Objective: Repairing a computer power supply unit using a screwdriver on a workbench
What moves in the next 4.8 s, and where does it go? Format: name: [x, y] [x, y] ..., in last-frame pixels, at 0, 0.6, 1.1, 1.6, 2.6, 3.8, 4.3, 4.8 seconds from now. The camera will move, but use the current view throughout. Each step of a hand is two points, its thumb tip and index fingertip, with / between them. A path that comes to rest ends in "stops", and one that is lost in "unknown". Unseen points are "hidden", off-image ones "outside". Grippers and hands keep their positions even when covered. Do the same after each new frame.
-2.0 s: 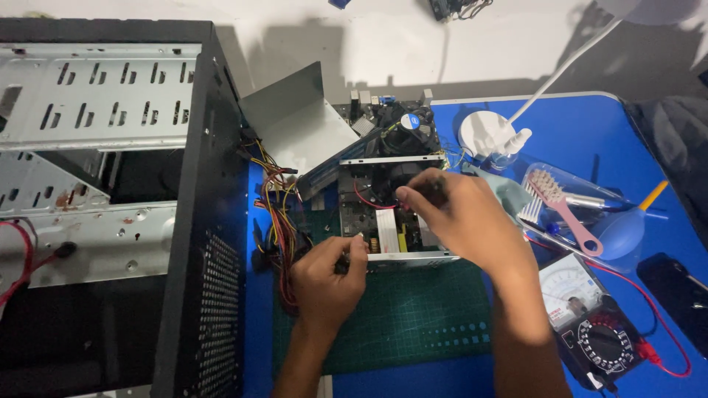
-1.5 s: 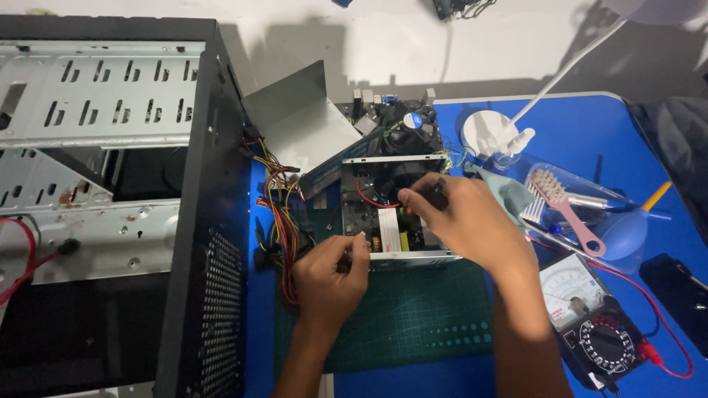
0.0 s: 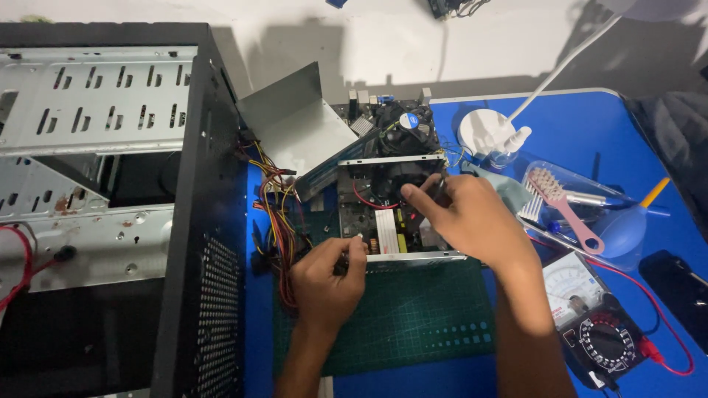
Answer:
black and red screwdriver: [431, 200] [369, 210] [371, 211] [371, 213] stops
left hand: [358, 239]/[360, 253] [348, 242]/[364, 250] [343, 245]/[360, 250] [337, 245]/[355, 250] [328, 239]/[340, 237] [336, 237]/[348, 242] [338, 238]/[349, 247] [342, 238]/[350, 253]
right hand: [404, 189]/[424, 219] [356, 214]/[351, 207] [355, 212]/[354, 203] [351, 214]/[352, 213] [350, 210]/[354, 217] [349, 216]/[349, 216] [346, 208]/[354, 221] [352, 223]/[355, 218]

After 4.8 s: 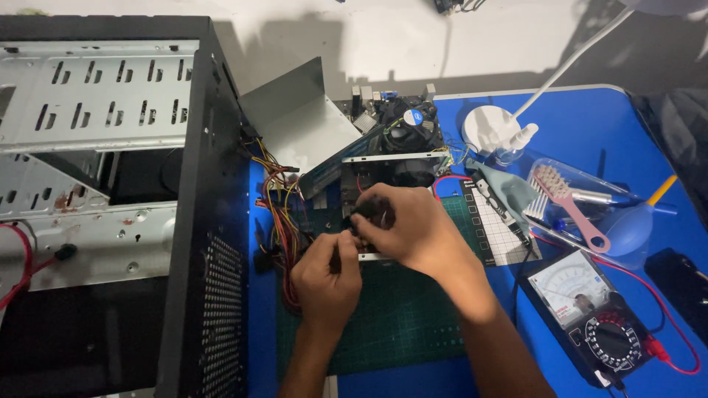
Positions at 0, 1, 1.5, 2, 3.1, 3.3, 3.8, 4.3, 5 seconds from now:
right hand: [357, 220]/[360, 215] [353, 213]/[353, 207] [354, 208]/[354, 202] [355, 208]/[361, 212] [354, 207]/[355, 204] [353, 207]/[354, 203] [355, 207]/[360, 213] [354, 207]/[362, 211] [354, 204]/[357, 201]

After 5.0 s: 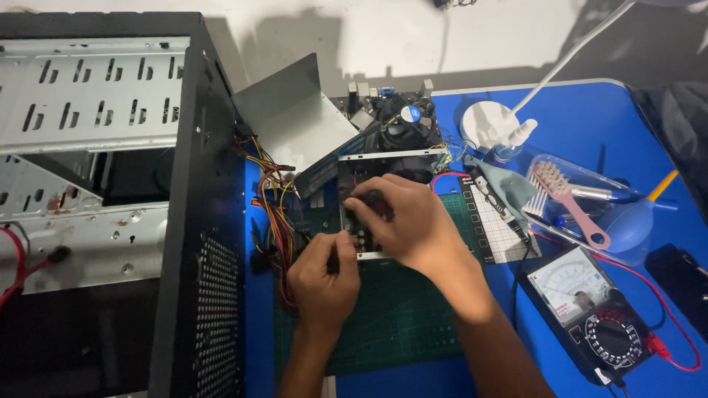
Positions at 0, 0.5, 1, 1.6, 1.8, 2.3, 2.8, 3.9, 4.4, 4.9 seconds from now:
left hand: [345, 236]/[351, 256] [336, 236]/[351, 243] [334, 237]/[349, 242] [329, 238]/[349, 241] [330, 238]/[349, 243] [333, 237]/[350, 245] [339, 236]/[352, 244] [343, 235]/[353, 250] stops
right hand: [351, 203]/[354, 200] [352, 205]/[353, 205] [352, 207]/[354, 207] [353, 203]/[355, 204] [350, 207]/[348, 195] [350, 208]/[353, 205] [350, 204]/[352, 197] [350, 201]/[356, 202] [350, 202]/[362, 213] [350, 203]/[354, 202]

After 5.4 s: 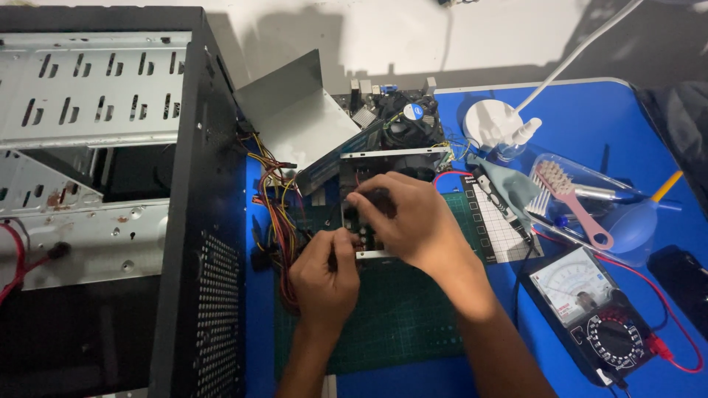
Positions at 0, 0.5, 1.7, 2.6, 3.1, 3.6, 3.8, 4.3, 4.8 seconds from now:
left hand: [342, 234]/[355, 242] [335, 233]/[350, 238] [340, 233]/[351, 237] [342, 233]/[353, 239] [342, 234]/[354, 242] [343, 233]/[354, 241] [341, 234]/[353, 240] [334, 229]/[355, 242] [351, 252]/[354, 234]
right hand: [353, 199]/[356, 196] [352, 199]/[365, 216] [361, 188]/[375, 206] [359, 188]/[371, 205] [361, 187]/[373, 207] [359, 188]/[373, 206] [358, 188]/[372, 205] [360, 183]/[377, 207] [361, 180]/[374, 201]

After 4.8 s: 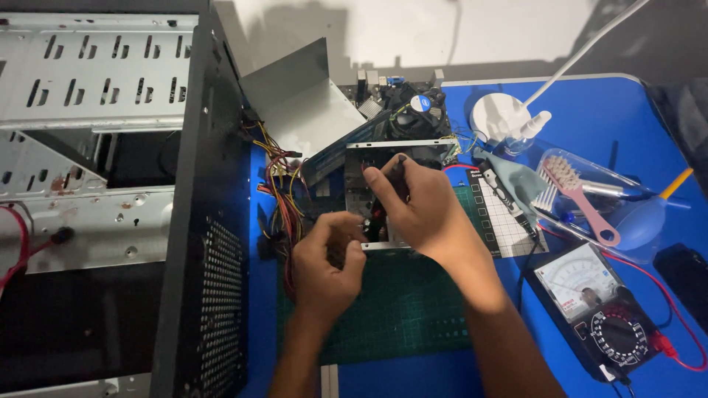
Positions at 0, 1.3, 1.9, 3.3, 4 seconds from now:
black and red screwdriver: [393, 185] [390, 184] [398, 180] [401, 180] [443, 163]
left hand: [357, 242]/[361, 224] [367, 250]/[376, 231] [365, 247]/[376, 234] [366, 246]/[381, 236] [355, 206]/[361, 202]
right hand: [369, 169]/[381, 191] [364, 172]/[374, 177] [375, 168]/[378, 169] [375, 164]/[382, 173] [420, 139]/[419, 164]

